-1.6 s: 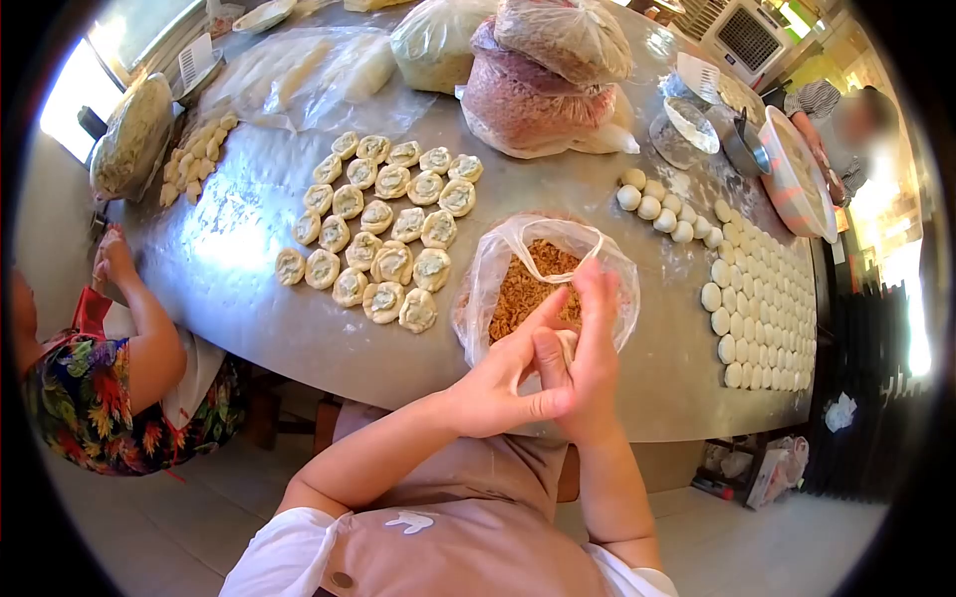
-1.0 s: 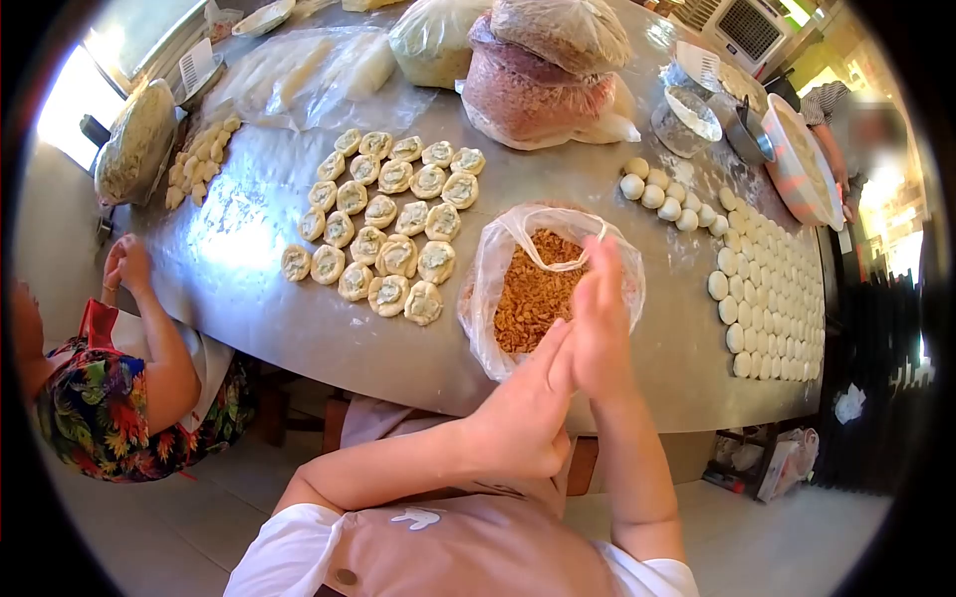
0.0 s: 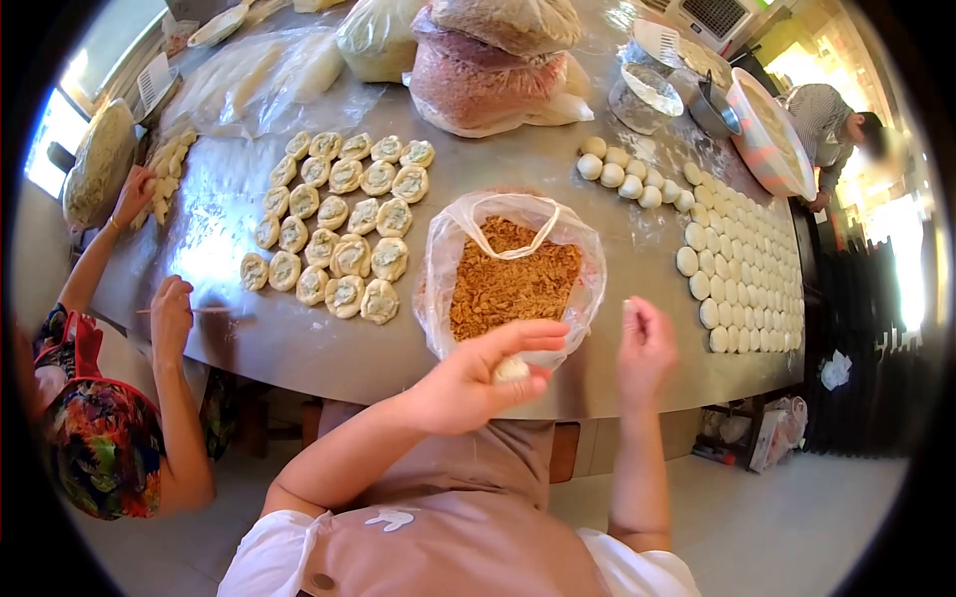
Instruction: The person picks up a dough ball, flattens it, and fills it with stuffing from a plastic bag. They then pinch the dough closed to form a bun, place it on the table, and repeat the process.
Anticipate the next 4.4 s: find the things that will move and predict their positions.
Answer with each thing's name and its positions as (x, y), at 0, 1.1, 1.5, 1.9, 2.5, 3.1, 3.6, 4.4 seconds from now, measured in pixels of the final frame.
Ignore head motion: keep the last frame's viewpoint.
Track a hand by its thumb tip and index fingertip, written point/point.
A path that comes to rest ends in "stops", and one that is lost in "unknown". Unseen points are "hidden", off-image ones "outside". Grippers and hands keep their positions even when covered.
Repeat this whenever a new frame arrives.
white stuffed dough bun: (509, 370) (491, 312) (676, 232) (667, 201) stops
white stuffed dough bun: hidden (375, 343) (375, 343) (375, 343) (375, 343) (380, 357) (477, 331) (502, 299)
left hand: (547, 369)/(558, 360) (464, 279)/(509, 289) (367, 301)/(395, 276) (342, 308)/(363, 297) (328, 344)/(313, 334) (391, 360)/(372, 345) (491, 318)/(499, 313) (497, 273)/(512, 264)
right hand: (631, 313)/(636, 303) (489, 312)/(490, 271) (691, 224)/(669, 236) (664, 186)/(667, 221) (650, 241)/(636, 251) (477, 334)/(478, 288) (522, 303)/(525, 290) (515, 298)/(506, 265)

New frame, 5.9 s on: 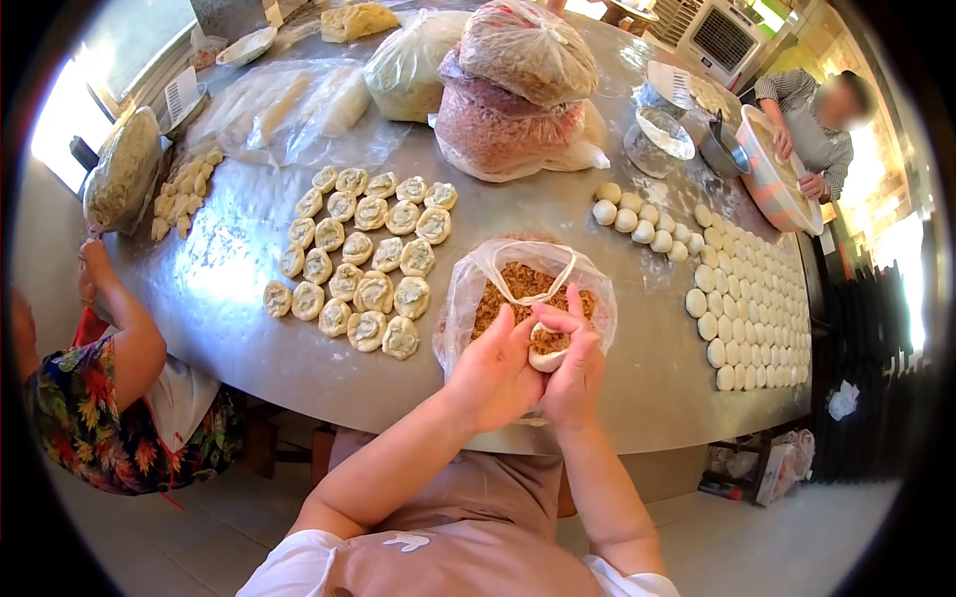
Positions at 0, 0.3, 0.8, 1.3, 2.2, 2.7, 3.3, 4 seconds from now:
white stuffed dough bun: (548, 348) (536, 346) (528, 362) (544, 337) (538, 358) hidden hidden (511, 389)
left hand: (523, 310)/(566, 305) (514, 322)/(548, 311) (528, 331)/(556, 323) (531, 339)/(547, 309) (545, 390)/(522, 307) (560, 444)/(575, 366) (541, 379)/(544, 365) (504, 317)/(514, 367)
right hand: (582, 330)/(546, 324) (561, 329)/(540, 322) (546, 329)/(540, 321) (582, 307)/(553, 298) (512, 343)/(569, 284) (524, 318)/(549, 272) (521, 381)/(533, 369) (598, 364)/(599, 354)

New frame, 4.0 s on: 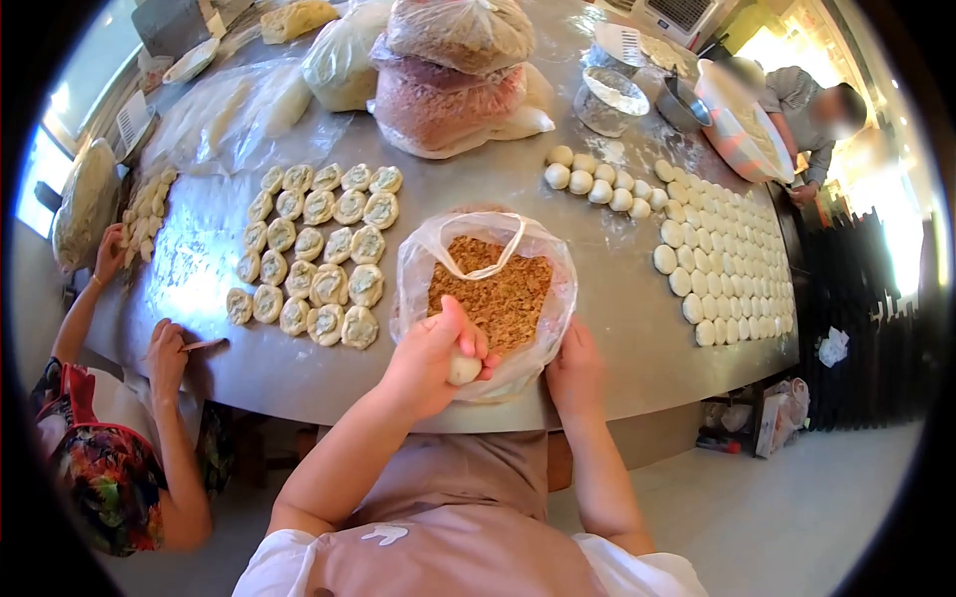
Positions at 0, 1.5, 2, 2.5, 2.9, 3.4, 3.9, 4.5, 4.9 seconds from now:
white stuffed dough bun: (463, 367) (539, 318) (664, 217) (656, 215) stops
white stuffed dough bun: hidden (345, 366) (345, 366) (345, 366) (345, 366) (345, 366) (352, 371) (453, 341) (471, 323)
left hand: (447, 293)/(465, 344) (491, 304)/(503, 263) (380, 295)/(393, 279) (378, 289)/(388, 279) (306, 338)/(318, 326) (283, 381)/(277, 373) (362, 375)/(338, 369) (459, 337)/(471, 320) (458, 290)/(481, 279)
right hand: (563, 332)/(563, 321) (563, 288)/(520, 310) (670, 200)/(663, 229) (666, 200)/(659, 225) (662, 218)/(657, 222) (618, 263)/(608, 268) (430, 321)/(439, 276) (497, 309)/(501, 298) (473, 307)/(467, 279)

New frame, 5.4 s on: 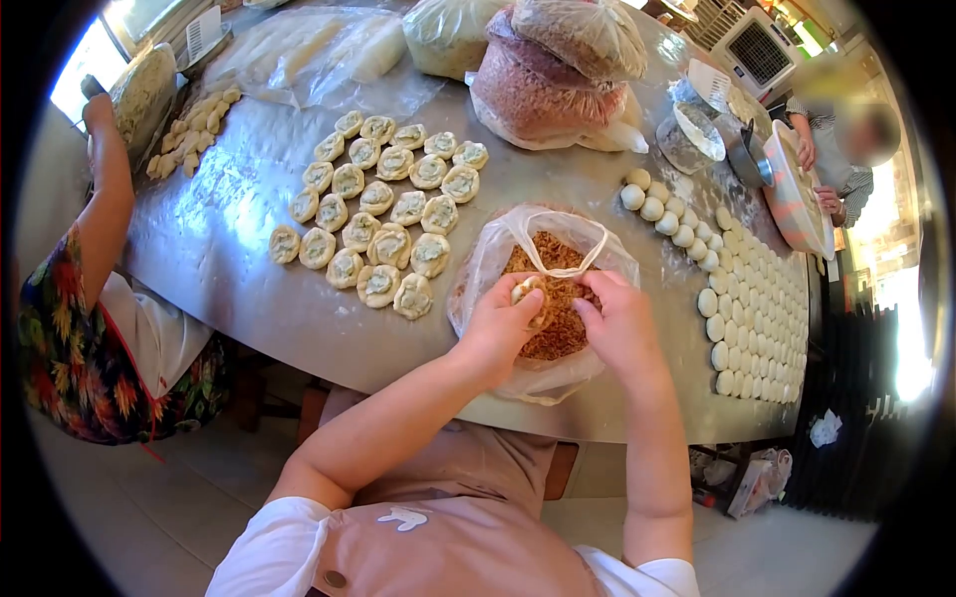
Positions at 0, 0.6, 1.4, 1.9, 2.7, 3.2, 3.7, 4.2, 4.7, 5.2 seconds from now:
white stuffed dough bun: (532, 298) (554, 315) (545, 323) (577, 335) hidden hidden (549, 377) (538, 376) (540, 312) (555, 323)
left hand: (538, 288)/(543, 280) (552, 299)/(570, 295) (557, 315)/(574, 304) (571, 330)/(591, 315) (564, 434)/(594, 325) (568, 398)/(595, 337) (555, 384)/(547, 372) (540, 306)/(544, 361) (471, 245)/(549, 272) (538, 294)/(565, 285)
right hand: (573, 305)/(575, 277) (523, 351)/(566, 283) (563, 317)/(557, 302) (620, 334)/(583, 268) (577, 303)/(604, 254) (568, 358)/(584, 277) (557, 367)/(571, 360) (609, 356)/(610, 338) (528, 338)/(562, 293) (591, 308)/(537, 302)

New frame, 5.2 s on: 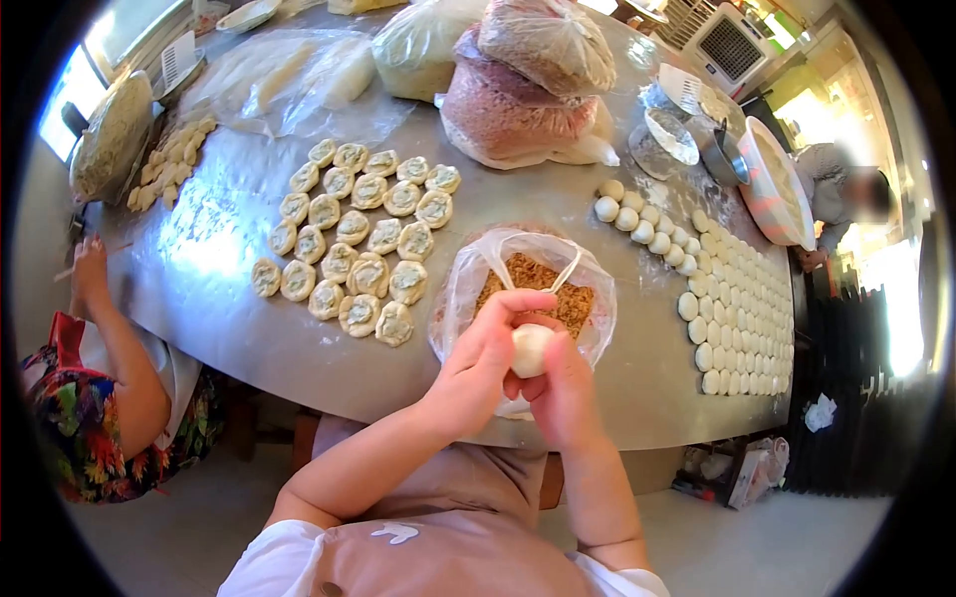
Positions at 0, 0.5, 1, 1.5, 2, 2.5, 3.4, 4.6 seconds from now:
white stuffed dough bun: (530, 349) (629, 231) (609, 220) (605, 229) stops
white stuffed dough bun: (358, 313) (358, 313) (358, 313) (358, 313) (358, 313) (364, 308) (523, 339) (525, 346)
left hand: (512, 324)/(539, 311) (443, 348)/(455, 318) (431, 340)/(442, 333) (342, 369)/(328, 350) (361, 334)/(336, 336) (376, 319)/(353, 320) (512, 304)/(542, 306) (525, 334)/(542, 326)
right hand: (566, 332)/(514, 327) (619, 223)/(634, 239) (593, 211)/(618, 236) (601, 295)/(607, 295) (508, 348)/(520, 314) (487, 362)/(493, 333) (522, 345)/(522, 315) (495, 387)/(532, 307)

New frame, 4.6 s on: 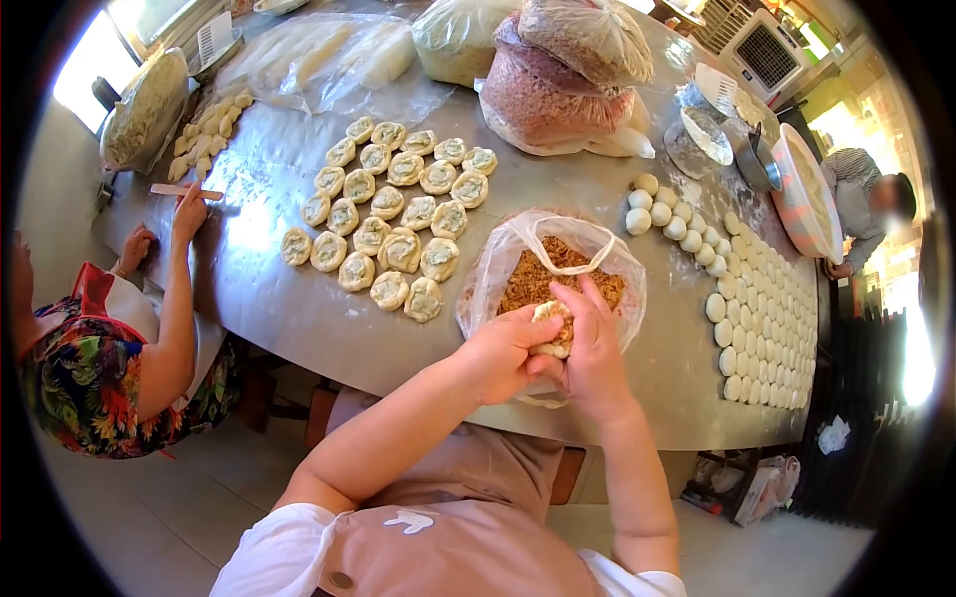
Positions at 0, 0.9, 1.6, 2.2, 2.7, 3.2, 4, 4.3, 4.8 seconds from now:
white stuffed dough bun: (553, 328) (564, 325) (581, 308) (577, 330) (574, 351) (571, 369) (566, 393) (543, 371) (540, 329)
left hand: (554, 315)/(571, 310) (559, 308)/(584, 303) (585, 309)/(596, 284) (558, 346)/(583, 277) (586, 441)/(597, 322) (566, 428)/(595, 339) (571, 410)/(558, 407) (562, 319)/(570, 358) (482, 261)/(549, 291)
right hand: (520, 367)/(563, 289) (580, 324)/(576, 303) (619, 297)/(591, 288) (576, 304)/(551, 305) (548, 334)/(596, 273) (599, 285)/(616, 253) (621, 355)/(629, 355) (619, 362)/(624, 348) (535, 348)/(562, 311)

